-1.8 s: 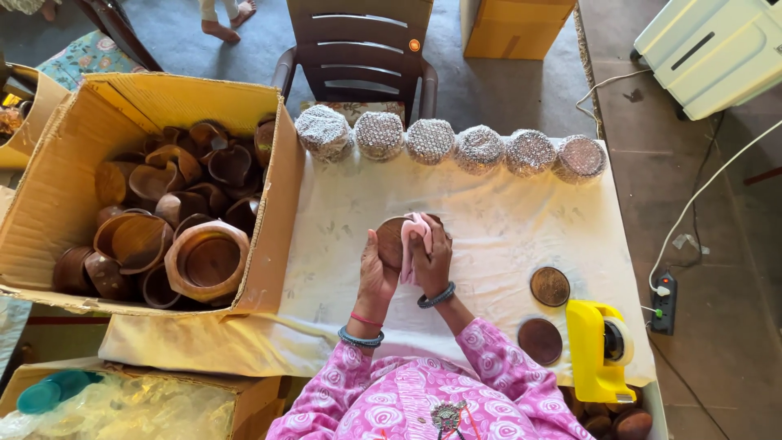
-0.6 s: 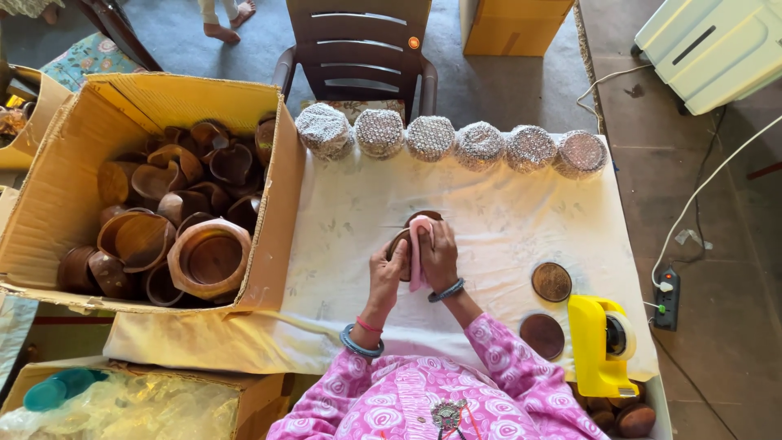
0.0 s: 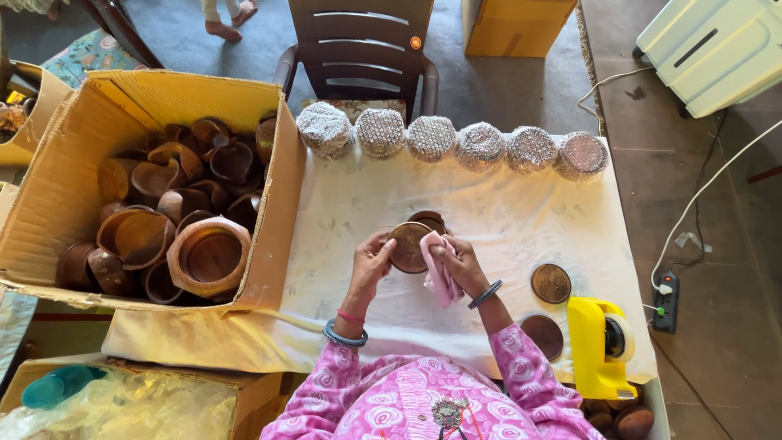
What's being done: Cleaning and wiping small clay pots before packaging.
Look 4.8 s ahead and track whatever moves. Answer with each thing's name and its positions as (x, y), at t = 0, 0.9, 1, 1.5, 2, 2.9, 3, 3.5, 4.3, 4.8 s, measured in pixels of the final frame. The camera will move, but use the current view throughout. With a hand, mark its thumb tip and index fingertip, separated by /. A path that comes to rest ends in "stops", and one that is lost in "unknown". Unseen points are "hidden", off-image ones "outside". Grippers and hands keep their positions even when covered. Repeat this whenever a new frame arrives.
pink cloth: (439, 269) (463, 317) (463, 316) (462, 317) (463, 319) (519, 341) (503, 327) (436, 269) (372, 264) (369, 281)
brown patterned coaster: (409, 247) (431, 235) (430, 234) (426, 241) stops
dark reddish-brown coaster: (541, 337) (541, 337) (541, 337) (541, 337) (541, 337) (497, 324) (480, 310) (441, 295) (370, 267) (375, 261)
left hand: (393, 242)/(397, 234) (420, 236)/(416, 235) (419, 239)/(412, 234) (476, 414)/(469, 418) unknown
right hand: (434, 246)/(431, 249) (463, 294)/(467, 298) (463, 294)/(468, 298) (464, 294)/(465, 300) (463, 297)/(464, 298) (515, 323)/(516, 318) (500, 309)/(500, 305) (440, 275)/(446, 259) (375, 274)/(371, 248) (370, 290)/(363, 268)

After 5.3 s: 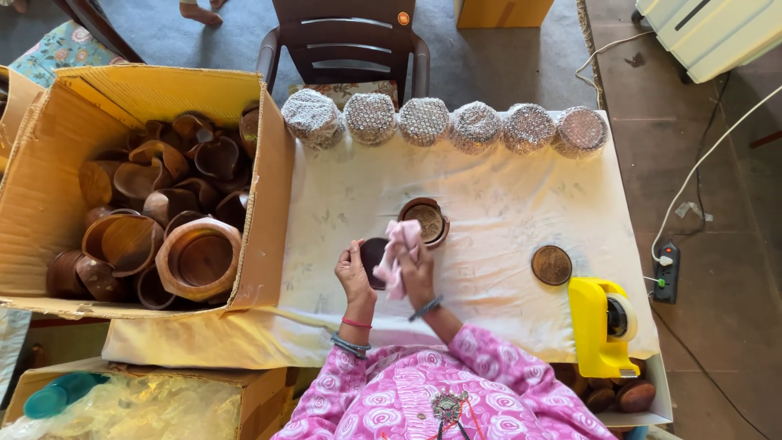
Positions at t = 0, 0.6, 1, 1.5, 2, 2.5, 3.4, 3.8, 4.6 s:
pink cloth: (398, 253) (380, 262) (378, 258) (424, 251) (399, 218) (388, 204) (474, 306) (473, 306) (530, 272)
dark reddish-brown coaster: (374, 262) (367, 260) (364, 256) (394, 249) (387, 241) (375, 227) (427, 228) (431, 229) (422, 225)
left hand: (356, 241)/(365, 236) (347, 242)/(379, 227) (350, 238)/(375, 215) (371, 233)/(380, 220) (366, 222)/(398, 210) (362, 214)/(372, 197) (414, 227)/(408, 217) (412, 233)/(407, 225) (420, 254)/(419, 245)
right hand: (396, 241)/(394, 236) (376, 263)/(378, 239) (374, 256)/(372, 232) (426, 243)/(423, 236) (391, 228)/(396, 204) (384, 201)/(390, 190) (470, 295)/(469, 292) (469, 294)/(468, 294) (526, 267)/(540, 263)

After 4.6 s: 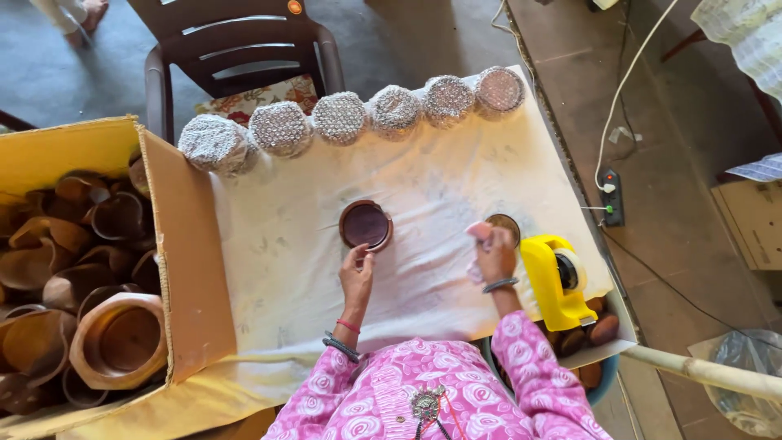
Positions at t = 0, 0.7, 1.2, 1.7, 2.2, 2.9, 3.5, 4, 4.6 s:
pink cloth: (479, 244) (429, 272) (309, 232) (275, 240) (375, 256) (407, 241) (391, 234) (316, 243) (318, 251)
dark reddish-brown coaster: (364, 226) (364, 226) (364, 226) (364, 226) (364, 226) (379, 227) (384, 218) stops
brown patterned coaster: (503, 229) (399, 254) (298, 280) (256, 289) (275, 283) (308, 282) (337, 256) (308, 274) (327, 272)
round brown coaster holder: (365, 227) (365, 227) (365, 227) (365, 227) (365, 227) (379, 230) (388, 218) stops
left hand: (367, 254)/(365, 245) (383, 261)/(397, 258) (288, 256)/(314, 234) (249, 267)/(274, 234) (274, 278)/(253, 254) (300, 274)/(298, 260) (332, 248)/(330, 228) (295, 245)/(325, 228) (293, 241)/(328, 220)
right hand: (475, 240)/(487, 233) (415, 276)/(419, 254) (298, 242)/(307, 214) (271, 251)/(269, 228) (363, 249)/(370, 249) (401, 231)/(412, 239) (391, 233)/(389, 227) (314, 252)/(307, 229) (314, 256)/(312, 227)

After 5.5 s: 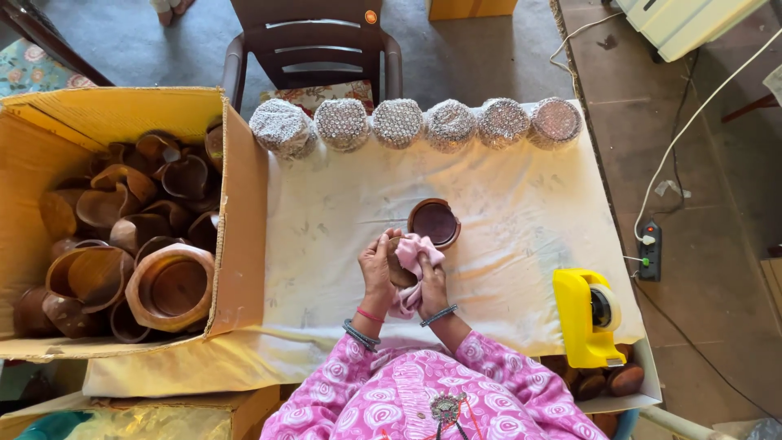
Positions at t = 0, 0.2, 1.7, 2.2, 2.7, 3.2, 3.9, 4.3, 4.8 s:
pink cloth: (414, 263) (409, 268) (493, 262) stops
brown patterned coaster: (400, 266) (398, 275) (434, 220) (431, 225) (427, 225) (421, 225) (424, 205) stops
round brown coaster holder: (434, 224) (434, 224) (434, 224) (434, 224) (427, 227) (423, 227) (426, 207) (418, 208) (418, 208)
left hand: (385, 236)/(393, 227) (383, 241)/(385, 236) (388, 270)/(387, 260) (355, 294)/(356, 286) (360, 297)/(361, 289) (358, 303)/(358, 296) (373, 322)/(374, 312) (368, 323)/(367, 312) (216, 405)/(223, 400)
right hand: (423, 250)/(419, 238) (412, 252)/(404, 251) (447, 220)/(451, 206) (453, 224)/(458, 213) (421, 252)/(443, 205) (437, 259)/(410, 203) (411, 226)/(434, 178) (406, 286)/(411, 255) (423, 259)/(426, 239)

